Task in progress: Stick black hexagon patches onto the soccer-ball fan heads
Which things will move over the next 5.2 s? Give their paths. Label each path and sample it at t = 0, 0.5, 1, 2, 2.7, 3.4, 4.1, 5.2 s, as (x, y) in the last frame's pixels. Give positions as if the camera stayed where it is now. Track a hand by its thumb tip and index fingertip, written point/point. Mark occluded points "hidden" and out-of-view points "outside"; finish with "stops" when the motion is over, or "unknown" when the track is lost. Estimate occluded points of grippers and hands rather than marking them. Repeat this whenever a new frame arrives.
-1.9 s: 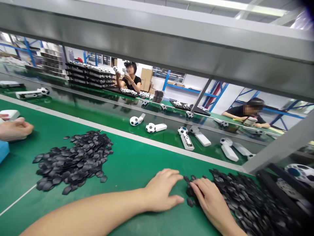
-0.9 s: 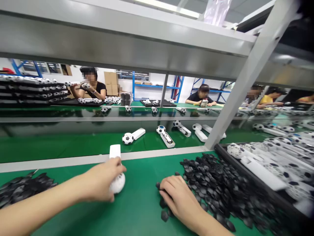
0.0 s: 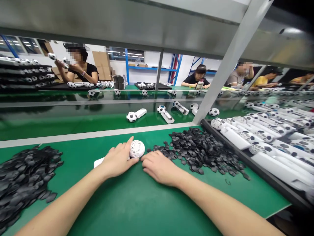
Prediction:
white soccer-ball handheld fan: (127, 153) (134, 160) (133, 152) (130, 158) (132, 157) (134, 157) (126, 153) (129, 155)
black hexagon patch: hidden (155, 152) (151, 155) (140, 162) (141, 161) (140, 161) (132, 157) (134, 164)
left hand: (137, 156)/(133, 137) (148, 162)/(144, 147) (139, 158)/(135, 140) (147, 166)/(142, 146) (145, 161)/(141, 153) (145, 162)/(141, 154) (125, 155)/(139, 144) (148, 174)/(143, 147)
right hand: (145, 169)/(145, 168) (156, 150)/(157, 152) (151, 149)/(147, 145) (144, 162)/(140, 165) (143, 160)/(142, 147) (143, 161)/(143, 149) (159, 150)/(159, 150) (146, 166)/(147, 166)

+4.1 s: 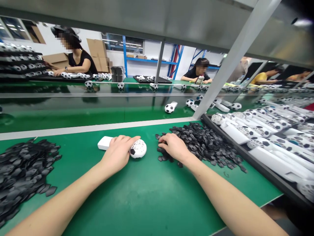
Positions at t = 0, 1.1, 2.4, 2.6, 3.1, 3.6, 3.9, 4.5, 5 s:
white soccer-ball handheld fan: (128, 147) (131, 150) (134, 148) (133, 147) (137, 147) (137, 146) (137, 147) stops
black hexagon patch: (132, 151) (135, 158) (135, 157) hidden hidden hidden hidden hidden hidden
black hexagon patch: hidden (145, 160) (145, 158) (140, 159) (135, 160) (134, 160) (133, 161) stops
black hexagon patch: hidden hidden hidden hidden hidden hidden hidden (152, 143) (146, 158)
left hand: (125, 149)/(140, 139) (149, 168)/(144, 142) (147, 164)/(145, 144) (145, 164)/(144, 144) (140, 164)/(147, 147) (145, 165)/(146, 147) (142, 165)/(147, 148) (144, 169)/(148, 150) (142, 169)/(149, 152)
right hand: (160, 144)/(159, 145) (147, 160)/(148, 160) (155, 136)/(152, 132) (159, 139)/(156, 141) (160, 143)/(155, 144) (160, 152)/(159, 151) (160, 149)/(159, 150) (156, 143)/(151, 145) (148, 158)/(147, 160)

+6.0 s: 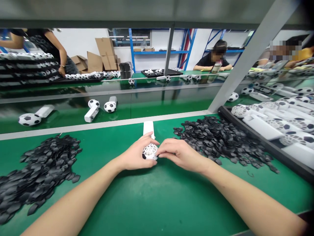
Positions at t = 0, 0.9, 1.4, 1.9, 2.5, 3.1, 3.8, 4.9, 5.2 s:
black hexagon patch: (158, 155) (154, 156) (154, 156) (154, 158) (137, 148) (141, 153) (143, 154) hidden hidden
black hexagon patch: hidden hidden hidden hidden hidden (161, 143) (152, 155) stops
left hand: (154, 163)/(160, 148) (157, 163)/(160, 147) (155, 161)/(159, 146) (157, 166)/(159, 149) (145, 153)/(148, 139) (147, 159)/(155, 144) (153, 161)/(157, 144) stops
right hand: (160, 156)/(156, 157) (155, 156)/(158, 156) (154, 158)/(161, 153) (179, 130)/(178, 131) (179, 136)/(175, 135) (165, 141)/(163, 144) (155, 153)/(156, 155) (152, 153)/(156, 153) (154, 150)/(156, 148)

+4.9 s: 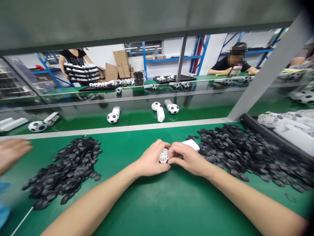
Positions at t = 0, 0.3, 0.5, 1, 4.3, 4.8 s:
white soccer-ball handheld fan: (171, 153) (171, 153) (162, 135) (144, 114) (190, 107) (190, 107)
white soccer-ball handheld fan: (44, 123) (44, 123) (44, 123) (44, 123) (78, 118) (108, 117)
black hexagon patch: (168, 162) (168, 161) (157, 140) (144, 120) hidden hidden
left hand: (169, 165)/(173, 151) (168, 167)/(171, 151) (160, 147)/(157, 135) (146, 122)/(142, 112) (102, 117)/(97, 110) (117, 124)/(113, 117)
right hand: (168, 160)/(172, 160) (170, 157)/(172, 155) (176, 150)/(176, 147) (177, 157)/(175, 151) unknown

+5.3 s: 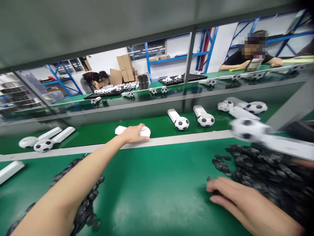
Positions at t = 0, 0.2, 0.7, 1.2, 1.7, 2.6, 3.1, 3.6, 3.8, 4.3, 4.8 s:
white soccer-ball handheld fan: (134, 132) (138, 134) (158, 174) (179, 193) (177, 193) (179, 191) (172, 184) (173, 182) stops
black hexagon patch: hidden hidden (206, 189) (205, 194) (199, 214) (193, 203) (177, 197) (177, 194) (177, 195) (176, 196) (175, 197)
black hexagon patch: hidden hidden hidden hidden hidden hidden hidden (211, 172) (210, 194) (196, 207) (191, 203)
left hand: (149, 139)/(145, 128) (155, 136)/(147, 127) (170, 173)/(163, 148) (196, 208)/(183, 169) (202, 214)/(185, 166) (197, 204)/(188, 172) (169, 190)/(187, 174) (171, 191)/(187, 172) (193, 213)/(187, 171) (200, 213)/(186, 172) (198, 214)/(189, 175)
right hand: (212, 192)/(211, 193) (212, 195)/(211, 199) (213, 192)/(206, 193) (209, 192)/(204, 194) (204, 213)/(200, 216) (196, 203)/(191, 178) (217, 162)/(217, 162) (215, 173)/(210, 173) (214, 194)/(211, 196) (199, 206)/(200, 207) (206, 189)/(204, 183)

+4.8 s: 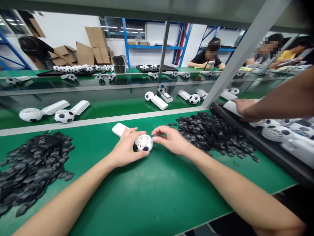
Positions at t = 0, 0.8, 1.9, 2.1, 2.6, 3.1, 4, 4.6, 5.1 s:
white soccer-ball handheld fan: (136, 138) (141, 139) (142, 138) (142, 137) (143, 138) (143, 136) (149, 140) (118, 108) (87, 103)
black hexagon patch: (146, 149) (139, 151) (139, 151) (139, 151) (139, 151) (134, 146) hidden hidden hidden
black hexagon patch: hidden hidden (149, 149) (150, 149) (149, 150) (143, 149) (137, 150) hidden hidden
black hexagon patch: hidden hidden hidden hidden hidden hidden (147, 148) (113, 116) hidden
left hand: (148, 153)/(147, 134) (143, 157)/(151, 138) (151, 154)/(152, 139) (151, 153)/(153, 140) (149, 152)/(153, 141) (145, 154)/(149, 136) (146, 152)/(150, 140) (114, 120)/(113, 110) (90, 103)/(87, 101)
right hand: (155, 138)/(155, 135) (167, 140)/(162, 140) (151, 149)/(152, 149) (152, 148)/(152, 148) (153, 143)/(155, 143) (162, 138)/(161, 138) (148, 148)/(150, 149) (161, 133)/(162, 129) (168, 137)/(167, 134)

